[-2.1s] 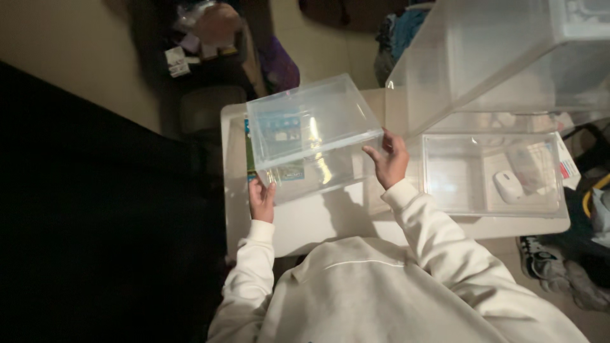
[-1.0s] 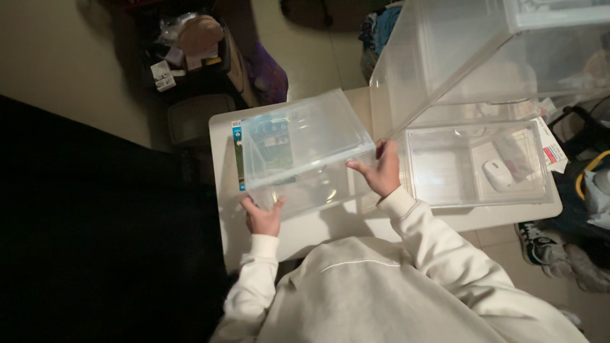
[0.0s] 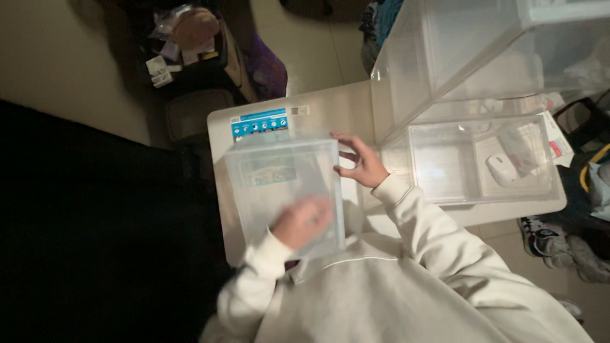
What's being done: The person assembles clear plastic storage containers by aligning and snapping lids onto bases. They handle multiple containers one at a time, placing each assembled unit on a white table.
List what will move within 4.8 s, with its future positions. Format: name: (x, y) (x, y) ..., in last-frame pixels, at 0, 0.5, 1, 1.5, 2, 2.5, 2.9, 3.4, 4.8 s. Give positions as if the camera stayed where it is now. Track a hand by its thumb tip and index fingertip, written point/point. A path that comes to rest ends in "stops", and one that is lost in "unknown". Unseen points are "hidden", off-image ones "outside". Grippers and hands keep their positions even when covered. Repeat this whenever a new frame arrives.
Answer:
translucent plastic box base: (286, 198) (284, 209) (286, 211) (283, 210) (282, 205) (276, 202) (275, 203) (278, 207) (287, 212)
left hand: (324, 217)/(324, 202) (321, 175)/(298, 152) (321, 173)/(297, 152) (306, 164)/(293, 153) (297, 157)/(291, 149) (296, 154)/(292, 147) (297, 153)/(295, 146) (295, 156)/(290, 149) (322, 163)/(304, 154)
right hand: (336, 169)/(335, 138) (325, 177)/(330, 152) (324, 171)/(326, 148) (330, 183)/(323, 183) (329, 181)/(323, 183) (326, 201)/(324, 177) (327, 195)/(328, 179) (354, 178)/(363, 161) (324, 178)/(334, 173)

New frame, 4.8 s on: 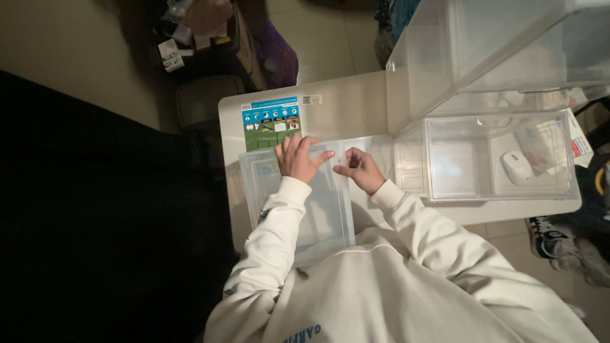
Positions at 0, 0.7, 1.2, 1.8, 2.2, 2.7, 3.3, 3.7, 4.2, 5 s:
left hand: (335, 154)/(317, 144) (336, 158)/(320, 143) (338, 160)/(321, 146) (333, 156)/(313, 143) (327, 158)/(315, 144) (327, 158)/(312, 144) (328, 163)/(309, 145) (329, 163)/(311, 147) (329, 164)/(309, 147) (326, 169)/(308, 150)
right hand: (335, 169)/(346, 164) (337, 165)/(339, 161) (341, 165)/(340, 164) (338, 162)/(335, 154) (326, 155)/(322, 151) (323, 153)/(324, 151) (333, 166)/(339, 159) (332, 164)/(338, 155) (333, 165)/(340, 154) (344, 144)/(329, 149)

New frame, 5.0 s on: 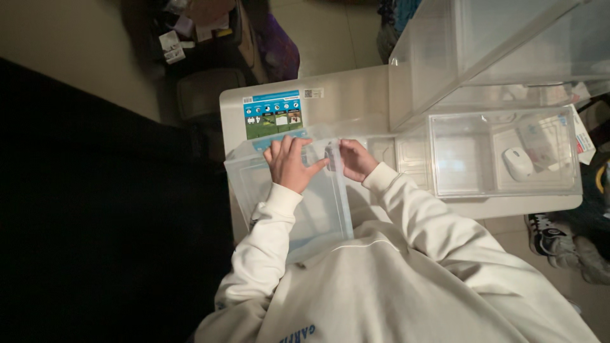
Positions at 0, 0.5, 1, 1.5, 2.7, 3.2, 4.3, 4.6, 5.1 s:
translucent plastic box base: (291, 195) (294, 197) (296, 196) (285, 196) (349, 215) (359, 221) (355, 212) (357, 213) (359, 209)
clear plastic lid panel: (345, 183) (348, 183) (353, 182) (350, 165) (294, 65) (314, 79) (300, 80) (301, 84) (299, 79)
left hand: (327, 162)/(310, 144) (331, 161)/(316, 144) (336, 164)/(318, 146) (320, 151)/(297, 138) (270, 196)/(264, 178) (294, 207)/(290, 192) (297, 202)/(288, 187) (300, 205)/(280, 184) (301, 197)/(296, 184)
right hand: (345, 138)/(330, 144) (341, 132)/(334, 145) (354, 143)/(343, 149) (330, 178)/(326, 175) (334, 171)/(318, 161) (335, 206)/(342, 183) (317, 198)/(322, 181) (324, 200)/(319, 183) (323, 185)/(320, 168)

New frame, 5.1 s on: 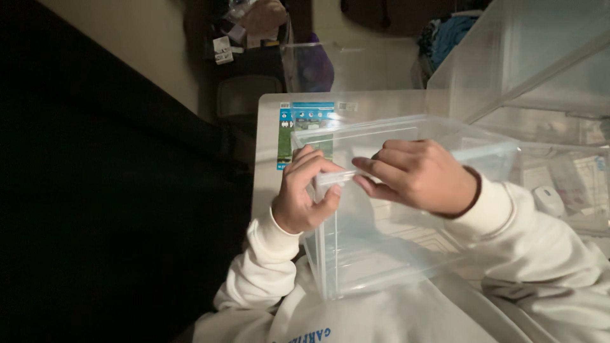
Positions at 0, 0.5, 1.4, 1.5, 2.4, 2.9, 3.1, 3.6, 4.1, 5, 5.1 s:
translucent plastic box base: (393, 205) (380, 202) (344, 201) (342, 208) (346, 225) (347, 228) (344, 232) (344, 232) (346, 225) (354, 209) (350, 208)
clear plastic lid panel: (355, 81) (341, 82) (346, 107) (350, 118) (374, 135) (382, 152) (384, 154) (402, 163) (403, 160) (503, 178) (507, 179)
left hand: (339, 188)/(336, 176) (326, 188)/(310, 186) (281, 174)/(283, 157) (284, 178)/(282, 161) (312, 193)/(312, 175) (318, 197)/(310, 186) (319, 201)/(313, 189) (321, 203)/(321, 188) (316, 200)/(316, 181) (294, 179)/(298, 171) (294, 179)/(296, 170)
right hand: (362, 179)/(362, 162) (370, 192)/(364, 153) (368, 241)/(366, 231) (370, 247)/(367, 236) (345, 162)/(341, 140) (329, 187)/(321, 181) (331, 191)/(317, 181) (337, 200)/(330, 191) (344, 199)/(335, 186) (609, 149)/(602, 142) outside

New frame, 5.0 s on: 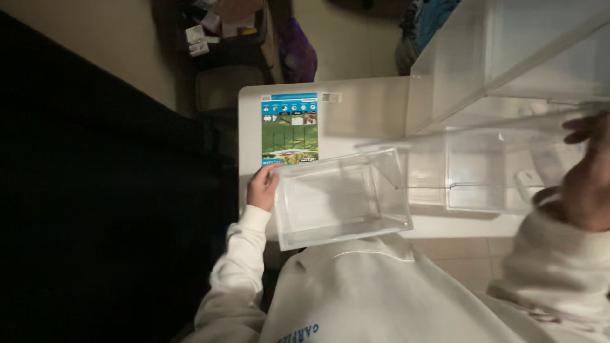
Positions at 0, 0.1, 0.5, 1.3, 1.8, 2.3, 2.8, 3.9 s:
clear plastic lid panel: (481, 162) (487, 161) (507, 162) (511, 161) (513, 162) (438, 158) (315, 99) (314, 117)
translucent rectangular rim frame: hidden hidden (413, 175) (413, 175) (413, 175) (413, 175) (413, 175) (379, 163)
left hand: (276, 175)/(280, 166) (276, 175)/(278, 165) (282, 166)/(280, 159) (362, 171)/(365, 155) (443, 187)/(437, 178) (327, 192)/(333, 180) (259, 123)/(260, 114) (260, 161)/(270, 151)
right hand: (583, 129)/(576, 122) outside/(601, 114) (593, 127)/(589, 129) (558, 149)/(571, 140) (566, 171)/(580, 165) (505, 188)/(498, 165) (359, 101)/(359, 87) (323, 150)/(324, 133)

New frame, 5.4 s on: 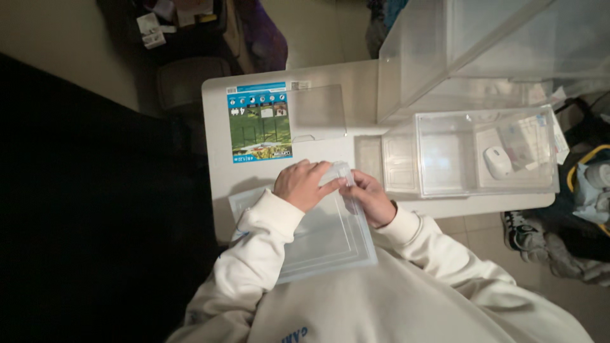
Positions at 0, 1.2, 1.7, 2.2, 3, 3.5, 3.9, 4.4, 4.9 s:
translucent plastic box base: (307, 227) (309, 226) (303, 228) (304, 227) (306, 224) (298, 204) (307, 161) (296, 164) (283, 197)
translucent rectangular rim frame: (359, 214) (365, 215) (358, 217) (360, 218) (364, 216) (356, 192) (354, 151) (333, 148) (348, 169)
left hand: (344, 182)/(328, 166) (345, 186)/(331, 174) (343, 189)/(330, 176) (343, 187)/(331, 174) (347, 187)/(335, 171) (325, 193)/(310, 165) (334, 214)/(306, 188) (364, 252)/(351, 237) (293, 139)/(262, 105)
right hand: (344, 189)/(342, 184) (355, 190)/(347, 190) (356, 187)/(349, 169) (349, 183)/(347, 167) (345, 181)/(354, 166) (330, 163)/(329, 155) (333, 190)/(307, 178) (327, 184)/(324, 186) (362, 201)/(351, 199)

